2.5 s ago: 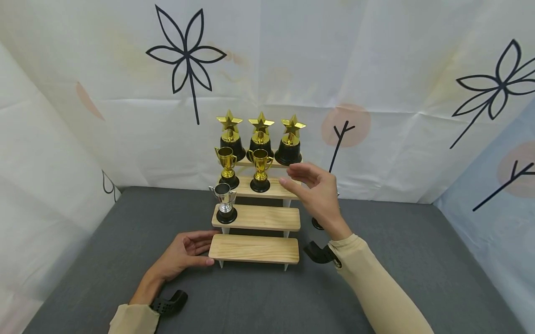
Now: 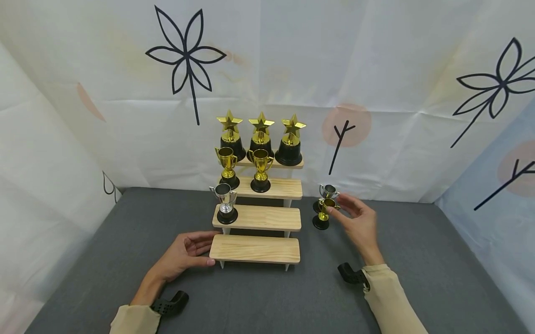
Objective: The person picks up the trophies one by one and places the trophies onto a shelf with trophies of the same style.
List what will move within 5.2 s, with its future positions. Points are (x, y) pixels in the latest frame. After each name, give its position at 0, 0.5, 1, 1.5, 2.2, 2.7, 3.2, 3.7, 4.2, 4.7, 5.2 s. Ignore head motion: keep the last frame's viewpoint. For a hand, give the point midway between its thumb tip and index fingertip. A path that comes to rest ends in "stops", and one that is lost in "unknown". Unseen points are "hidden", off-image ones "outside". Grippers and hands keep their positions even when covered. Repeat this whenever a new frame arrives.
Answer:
small gold cup trophy: (324, 212) (324, 213) (324, 213) (326, 211) (330, 205) (334, 203) (337, 201) (330, 201) (315, 187) (302, 173) (296, 172)
right hand: (333, 203) (329, 207) (327, 208) (330, 206) (335, 199) (340, 197) (342, 198) (334, 194) (318, 180) (303, 166) (295, 163)

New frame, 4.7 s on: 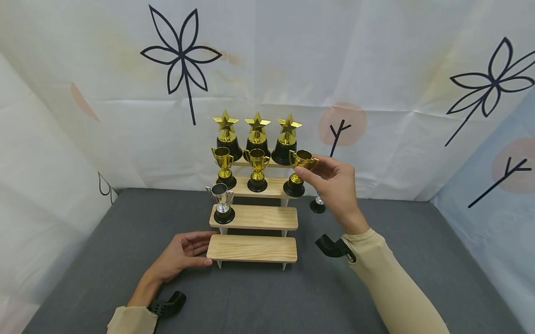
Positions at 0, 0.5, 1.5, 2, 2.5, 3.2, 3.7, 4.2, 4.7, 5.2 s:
right hand: (299, 166) (292, 163) (290, 163) (289, 164) (297, 170) (323, 180) (332, 182) (336, 186) (328, 191) (325, 192)

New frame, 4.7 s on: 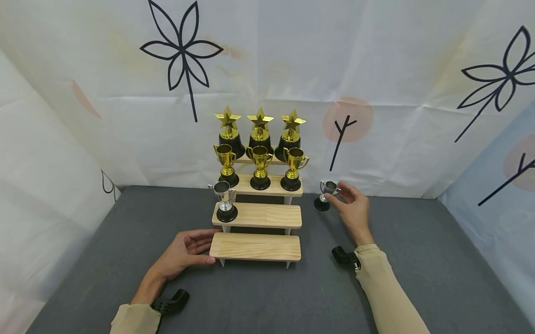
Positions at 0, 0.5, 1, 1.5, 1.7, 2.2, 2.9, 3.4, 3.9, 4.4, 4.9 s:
small silver cup trophy: (324, 196) (325, 196) (325, 198) (326, 196) (328, 194) (330, 193) hidden hidden (285, 208) (266, 203) (257, 202)
right hand: (332, 189) (329, 190) (329, 190) (330, 188) (332, 185) (336, 183) (332, 190) (319, 197) (298, 201) (275, 195) (262, 193)

